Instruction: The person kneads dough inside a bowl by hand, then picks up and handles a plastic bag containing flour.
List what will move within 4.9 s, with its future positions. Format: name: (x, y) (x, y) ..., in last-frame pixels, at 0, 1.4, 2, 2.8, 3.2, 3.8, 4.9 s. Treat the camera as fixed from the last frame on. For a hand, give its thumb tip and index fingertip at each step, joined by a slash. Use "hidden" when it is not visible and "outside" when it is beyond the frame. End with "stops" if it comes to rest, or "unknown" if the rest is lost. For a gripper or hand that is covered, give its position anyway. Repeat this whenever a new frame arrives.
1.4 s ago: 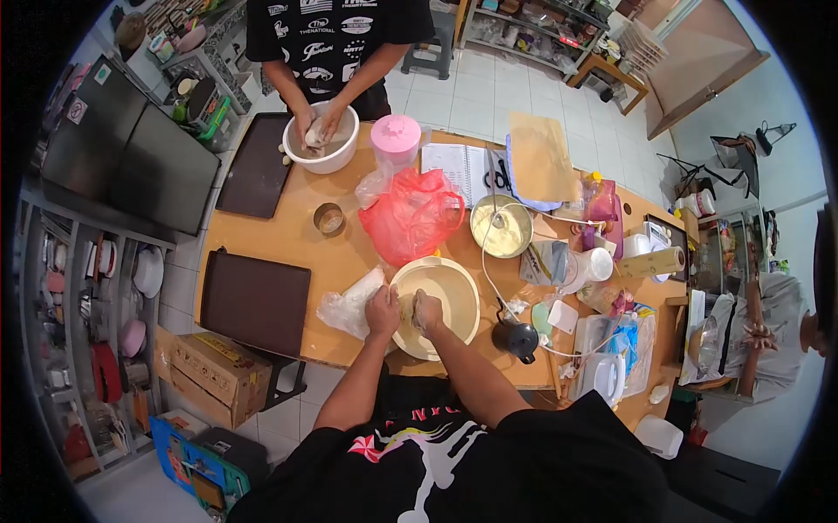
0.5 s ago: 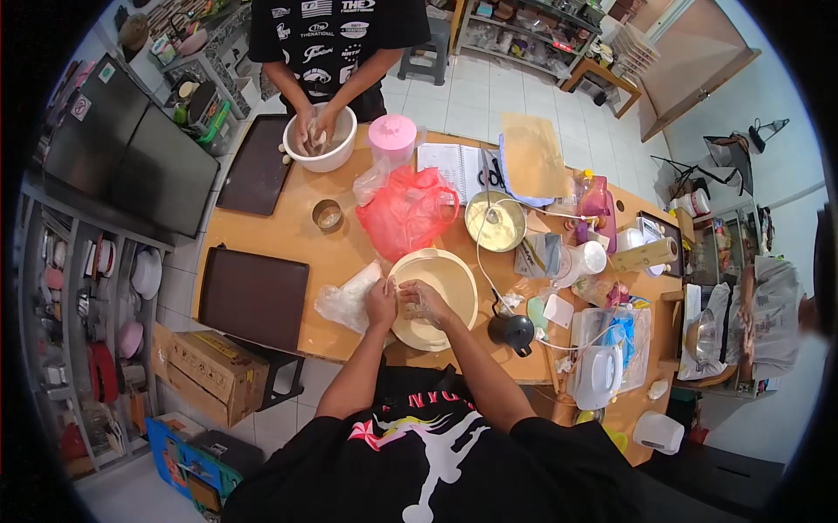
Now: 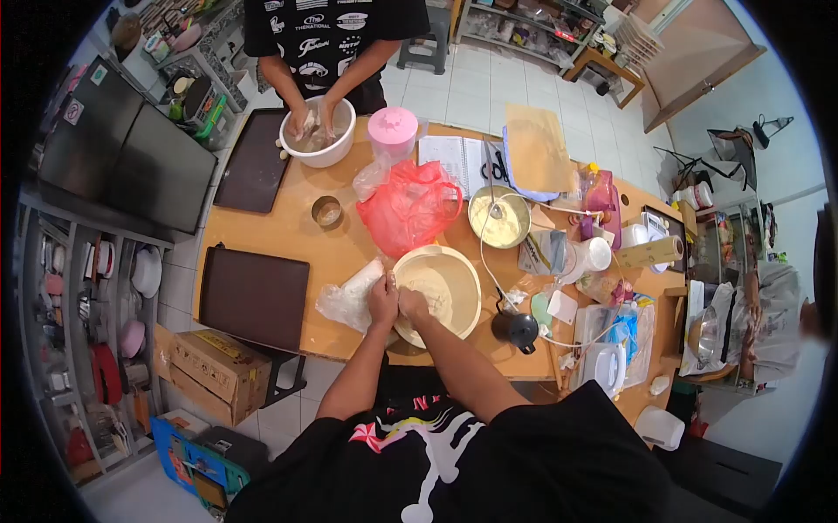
lump of pale dough: (428, 297) (422, 294) (425, 296) (418, 310) (429, 315) (500, 240) (424, 293)
right hand: (402, 288)/(401, 299) (444, 281)/(438, 292) (439, 281)/(445, 285) (422, 327)/(422, 313) (435, 301)/(439, 300) (501, 272)/(515, 230) (428, 297)/(436, 281)

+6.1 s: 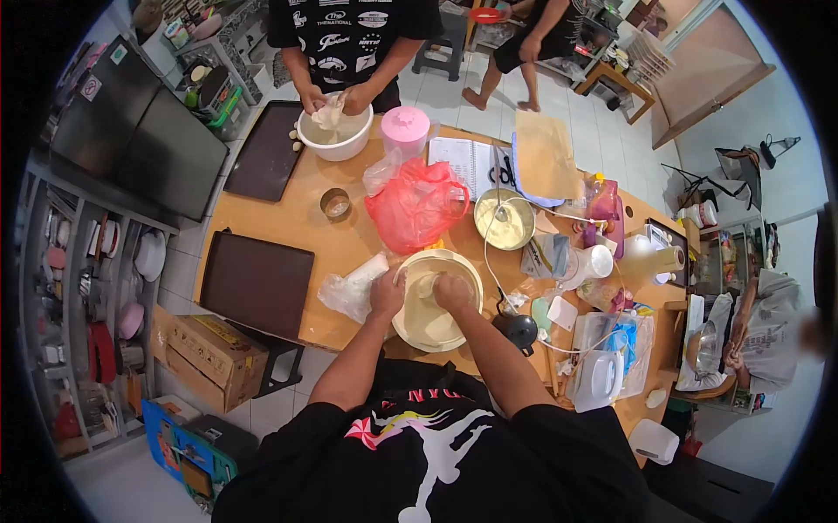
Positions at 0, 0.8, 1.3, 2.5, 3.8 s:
right hand: (438, 284)/(440, 284) (432, 312)/(437, 316) (414, 297)/(427, 310) (444, 291)/(453, 278) (445, 326)/(433, 309)

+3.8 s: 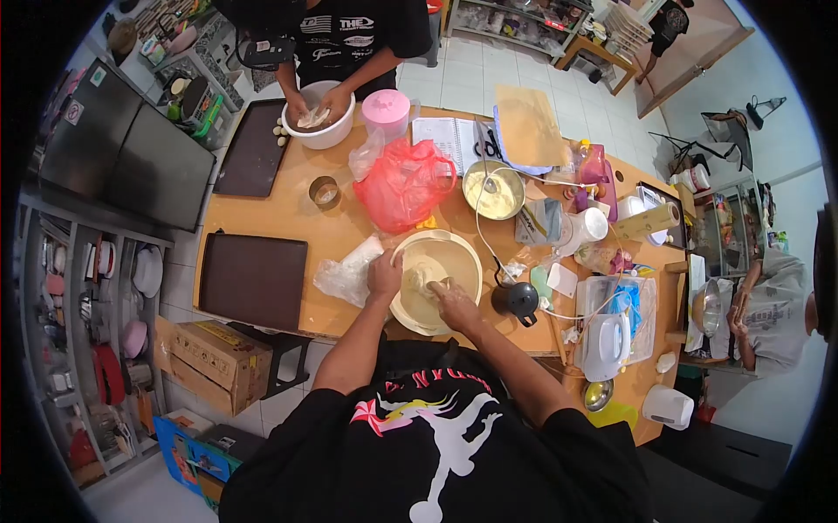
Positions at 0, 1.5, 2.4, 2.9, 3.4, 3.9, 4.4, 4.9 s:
lump of pale dough: (423, 277) (428, 271) (436, 282) (435, 283) (427, 276) (432, 269) (439, 274) (436, 296)
right hand: (444, 301)/(430, 284) (422, 290)/(419, 257) (431, 285)/(438, 284) (421, 300)/(430, 273) (418, 284)/(427, 269) (423, 270)/(434, 265) (425, 280)/(429, 262) (431, 308)/(437, 299)

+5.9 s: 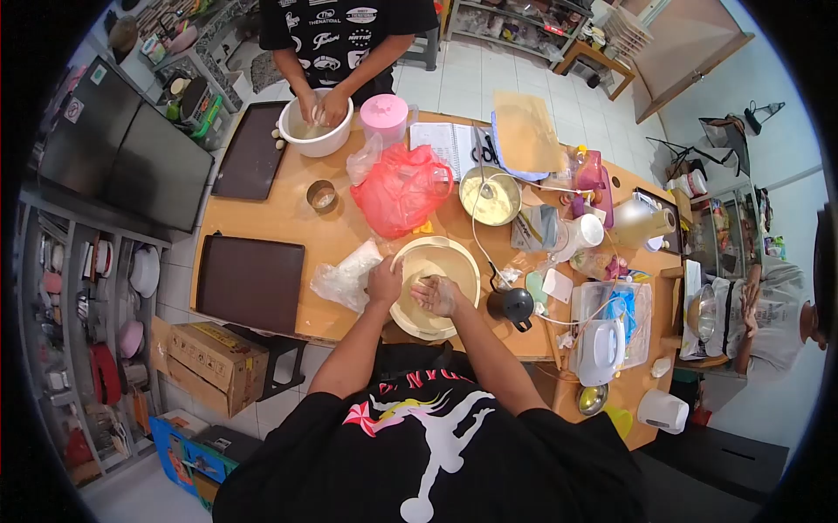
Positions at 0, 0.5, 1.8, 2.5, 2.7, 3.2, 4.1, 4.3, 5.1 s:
clear plastic bag with flour: (335, 285) (335, 285) (335, 285) (335, 285) (335, 285) (354, 304) (356, 306) (353, 286) (391, 275)
left hand: (401, 260)/(396, 260) (402, 259)/(396, 262) (395, 254)/(392, 255) (395, 257)/(392, 254) (394, 259)/(390, 258) (351, 306)/(342, 308) (345, 298)/(346, 296) (347, 294)/(351, 293) (352, 286)/(365, 276)
right hand: (427, 275)/(419, 280) (421, 273)/(425, 270) (423, 277)/(425, 288) (422, 305)/(430, 302) (418, 302)/(425, 302) (417, 304)/(422, 304) (346, 298)/(344, 285) (346, 287)/(347, 283) (403, 254)/(399, 247)

